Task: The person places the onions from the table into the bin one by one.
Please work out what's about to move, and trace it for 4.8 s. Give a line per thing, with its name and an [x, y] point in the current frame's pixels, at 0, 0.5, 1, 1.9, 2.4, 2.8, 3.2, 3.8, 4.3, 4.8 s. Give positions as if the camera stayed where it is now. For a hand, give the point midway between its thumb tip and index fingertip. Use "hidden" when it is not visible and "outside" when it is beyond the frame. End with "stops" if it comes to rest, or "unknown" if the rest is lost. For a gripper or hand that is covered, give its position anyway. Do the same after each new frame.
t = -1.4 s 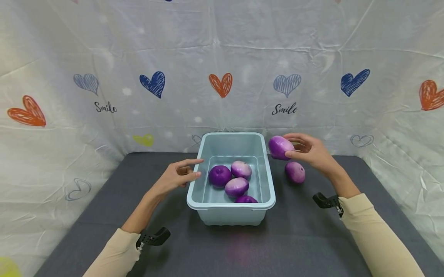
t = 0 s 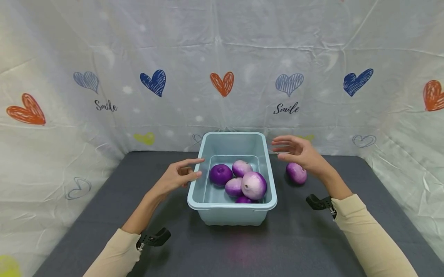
purple onion: [296, 173] [296, 173] [296, 173] [296, 174] [283, 179] [283, 179] [283, 179] [285, 179] [295, 179] [307, 176]
right hand: [262, 148] [280, 156] [290, 166] [281, 171] [284, 171] [288, 167] [278, 172] [267, 177] [278, 176] [290, 172]

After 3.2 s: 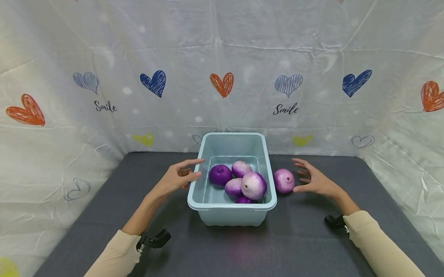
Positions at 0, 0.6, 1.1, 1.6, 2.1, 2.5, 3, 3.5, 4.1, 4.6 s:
purple onion: [284, 181] [284, 179] [295, 179] [306, 176] [313, 171] [311, 166] [304, 157] [291, 150] [268, 140] [260, 135]
right hand: [278, 173] [267, 177] [278, 176] [289, 173] [298, 167] [296, 162] [290, 154] [277, 147] [255, 139] [247, 133]

